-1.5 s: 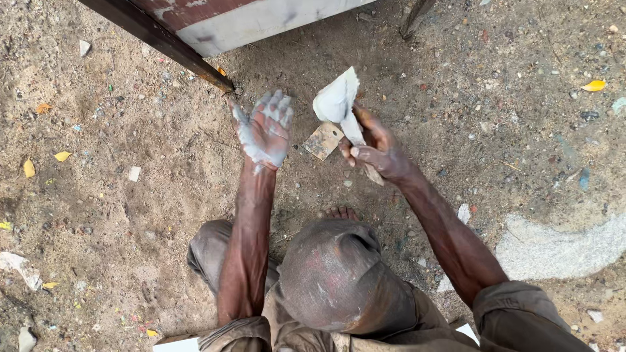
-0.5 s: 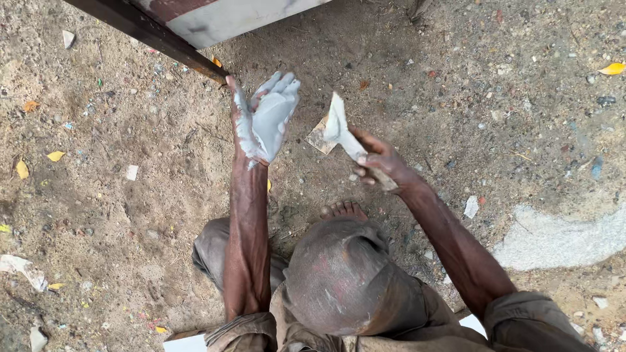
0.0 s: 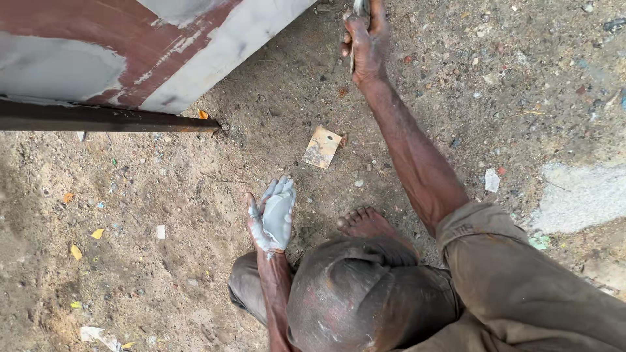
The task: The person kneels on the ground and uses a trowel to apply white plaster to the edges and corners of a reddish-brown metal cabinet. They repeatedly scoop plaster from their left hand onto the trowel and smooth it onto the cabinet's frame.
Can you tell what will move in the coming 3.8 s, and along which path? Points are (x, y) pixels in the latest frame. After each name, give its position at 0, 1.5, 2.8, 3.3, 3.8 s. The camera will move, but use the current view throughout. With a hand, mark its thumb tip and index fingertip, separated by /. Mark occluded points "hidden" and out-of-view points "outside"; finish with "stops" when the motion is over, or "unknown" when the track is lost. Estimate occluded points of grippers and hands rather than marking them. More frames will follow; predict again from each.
plaster-covered T-shaped trowel: (358, 12) (323, 131) (358, 35) hidden hidden
left hand: (246, 195)/(275, 177) (242, 169)/(269, 131) (247, 197)/(273, 180) (250, 209)/(274, 190) (227, 223)/(248, 200)
right hand: (347, 21)/outside (336, 176)/(315, 145) outside unknown

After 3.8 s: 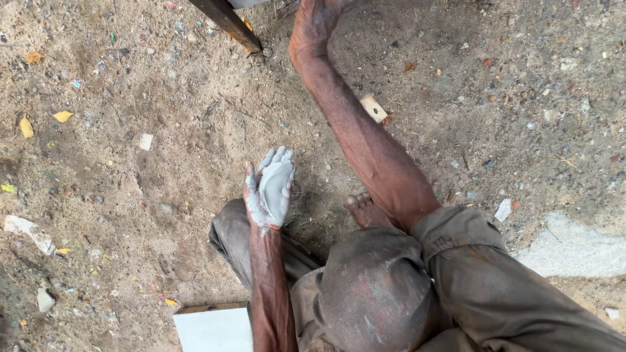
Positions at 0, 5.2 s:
left hand: (245, 163)/(273, 146) (276, 159)/(301, 140)

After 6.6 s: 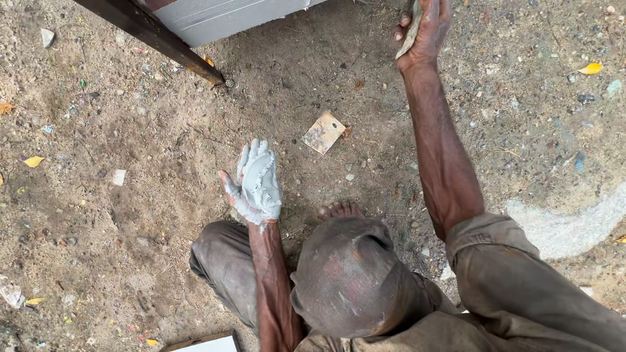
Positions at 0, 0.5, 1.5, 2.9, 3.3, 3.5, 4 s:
plaster-covered T-shaped trowel: (412, 29) (406, 20) (355, 130) hidden (273, 75) (265, 75) (308, 136)
left hand: (217, 174)/(246, 145) (222, 174)/(250, 148) (251, 142)/(290, 113) (211, 183)/(241, 156) (201, 186)/(228, 158) (202, 162)/(229, 137) (232, 148)/(262, 113)
right hand: outside outside (359, 167)/(340, 141) unknown

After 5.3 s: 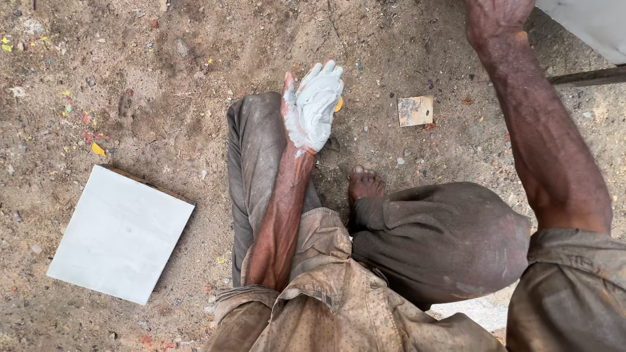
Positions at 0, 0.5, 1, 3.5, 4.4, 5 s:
plaster-covered T-shaped trowel: hidden hidden hidden hidden (419, 94) (427, 23)
left hand: (282, 65)/(322, 50) (286, 67)/(326, 54) (314, 66)/(348, 60) (286, 71)/(320, 59) (295, 19)/(352, 4) (251, 69)/(290, 58)

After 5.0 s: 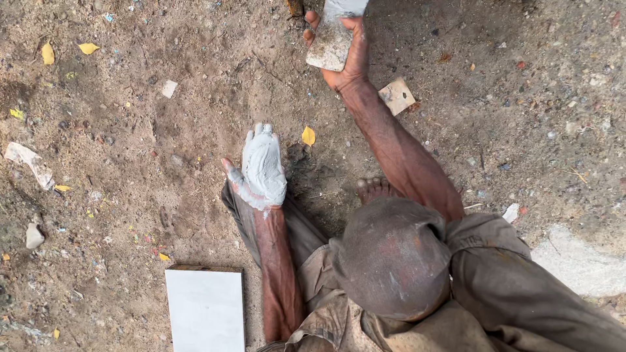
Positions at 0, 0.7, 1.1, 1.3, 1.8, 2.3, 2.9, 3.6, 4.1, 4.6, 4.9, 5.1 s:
plaster-covered T-shaped trowel: (335, 29) (513, 30) (427, 88) (408, 80) (327, 29) hidden hidden hidden hidden hidden hidden hidden
left hand: (213, 160)/(244, 127) (246, 140)/(279, 112) (298, 106)/(343, 75) (270, 105)/(315, 61) (145, 72)/(207, 11) unknown
right hand: (344, 9)/outside outside (452, 101)/(409, 81) (426, 86)/(385, 79) (356, 33)/(324, 25) unknown

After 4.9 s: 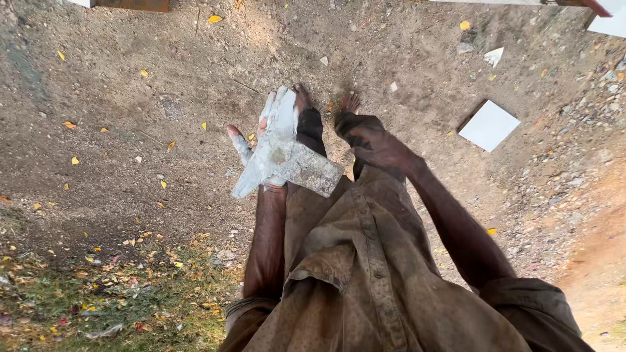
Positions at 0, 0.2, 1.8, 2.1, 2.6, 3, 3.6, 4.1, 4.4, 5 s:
plaster-covered T-shaped trowel: (284, 158) (271, 153) (316, 72) (325, 41) (327, 33) (327, 32) (321, 28) (316, 28) (325, 27) (340, 21)
left hand: (226, 128)/(276, 93) (218, 117)/(271, 85) (316, 21)/(341, 46) (331, 7)/(353, 30) outside/(353, 9) outside (328, 32)/(354, 50) (333, 20)/(356, 39) outside/(347, 1) outside
right hand: (353, 150)/(351, 131) (313, 200)/(314, 195) outside unknown

